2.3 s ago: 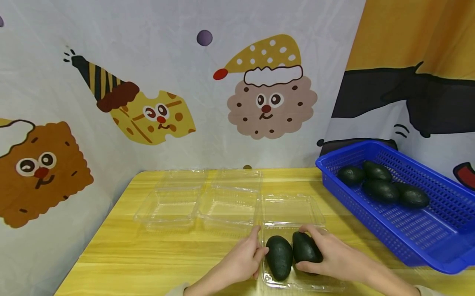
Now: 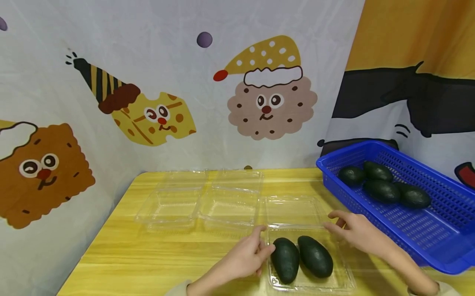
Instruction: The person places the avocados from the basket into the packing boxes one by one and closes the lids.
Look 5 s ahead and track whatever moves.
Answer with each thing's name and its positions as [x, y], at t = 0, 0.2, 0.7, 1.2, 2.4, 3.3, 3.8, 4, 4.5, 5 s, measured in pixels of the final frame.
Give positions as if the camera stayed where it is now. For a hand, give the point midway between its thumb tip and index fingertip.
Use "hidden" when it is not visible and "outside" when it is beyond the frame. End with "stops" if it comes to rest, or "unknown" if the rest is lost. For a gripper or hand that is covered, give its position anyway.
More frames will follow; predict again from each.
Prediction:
left hand: [273, 238] [273, 235] [271, 228] [273, 227] [273, 225] [271, 225] [269, 225] [270, 224] [271, 222] [272, 227]
right hand: [326, 221] [328, 223] [330, 223] [332, 221] [333, 219] [333, 220] stops

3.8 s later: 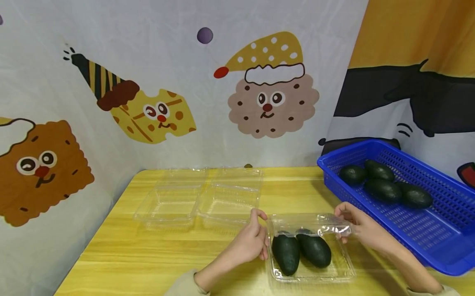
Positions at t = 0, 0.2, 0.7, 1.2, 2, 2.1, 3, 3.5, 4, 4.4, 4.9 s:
clear plastic clamshell box: [309, 247] [309, 247] [309, 246] [309, 247] [308, 248] [307, 246] [303, 228] [301, 226] [299, 224] stops
dark green avocado: [314, 248] [314, 248] [314, 248] [314, 248] [315, 247] [314, 245] [309, 227] [307, 225] [305, 222] stops
dark green avocado: [286, 252] [286, 252] [286, 252] [286, 252] [287, 251] [287, 249] [283, 230] [281, 227] stops
left hand: [269, 225] [271, 224] [272, 221] [272, 227] [272, 244] [272, 243] [269, 229] [272, 235] [273, 245] stops
right hand: [337, 220] [338, 217] [337, 217] [337, 221] [342, 237] [341, 236] [337, 223] [339, 226] [340, 240] [338, 243] [337, 244]

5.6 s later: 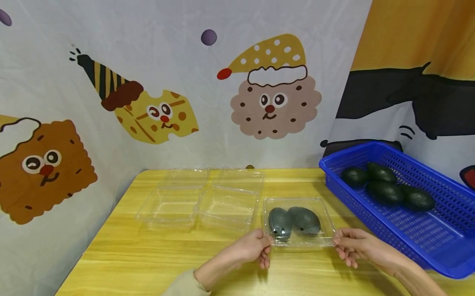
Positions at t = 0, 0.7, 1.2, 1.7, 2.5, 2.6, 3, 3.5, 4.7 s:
clear plastic clamshell box: [298, 222] [299, 215] [300, 210] [300, 203] [300, 195] [299, 194] [299, 192] stops
dark green avocado: [304, 220] [305, 213] [307, 208] [307, 202] [305, 194] [305, 193] [304, 190] stops
dark green avocado: [280, 224] [282, 216] [284, 210] [285, 204] [283, 196] [283, 194] [283, 192] stops
left hand: [272, 247] [276, 238] [279, 230] [280, 220] [280, 208] [280, 207] [279, 204] [279, 203] [300, 214]
right hand: [339, 245] [336, 236] [335, 227] [334, 220] [330, 209] [329, 208] [329, 205] [328, 204] [316, 213]

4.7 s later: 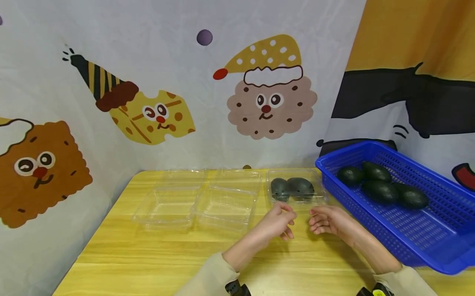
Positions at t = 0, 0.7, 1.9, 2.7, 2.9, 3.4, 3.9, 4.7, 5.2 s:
clear plastic clamshell box: [228, 201] [228, 201] [228, 201] [228, 201] [229, 201] [230, 204] [230, 207] [238, 217] [242, 221]
left hand: [297, 213] [288, 204] [224, 198] [200, 196] [199, 199] [200, 207] [203, 212] [210, 230] [214, 233]
right hand: [313, 212] [307, 212] [281, 209] [259, 208] [256, 210] [257, 213] [260, 216] [268, 224] [272, 229]

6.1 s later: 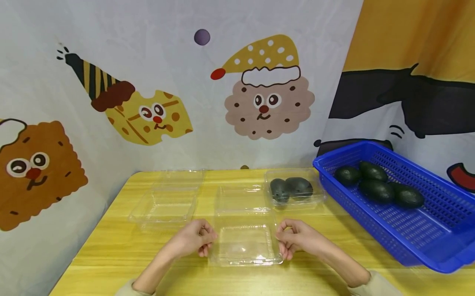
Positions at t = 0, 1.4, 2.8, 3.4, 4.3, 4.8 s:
right hand: [278, 238] [298, 224] [350, 165] [368, 148] [372, 162] [372, 175]

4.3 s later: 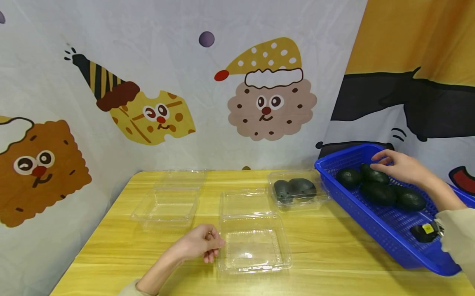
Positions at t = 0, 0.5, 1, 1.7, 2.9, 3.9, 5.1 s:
dark green avocado: [379, 193] [379, 193] [378, 194] [376, 195] [384, 166] [382, 149] [342, 163]
right hand: [374, 164] [373, 177] [368, 189] [370, 196] [383, 159] [378, 143] [335, 159]

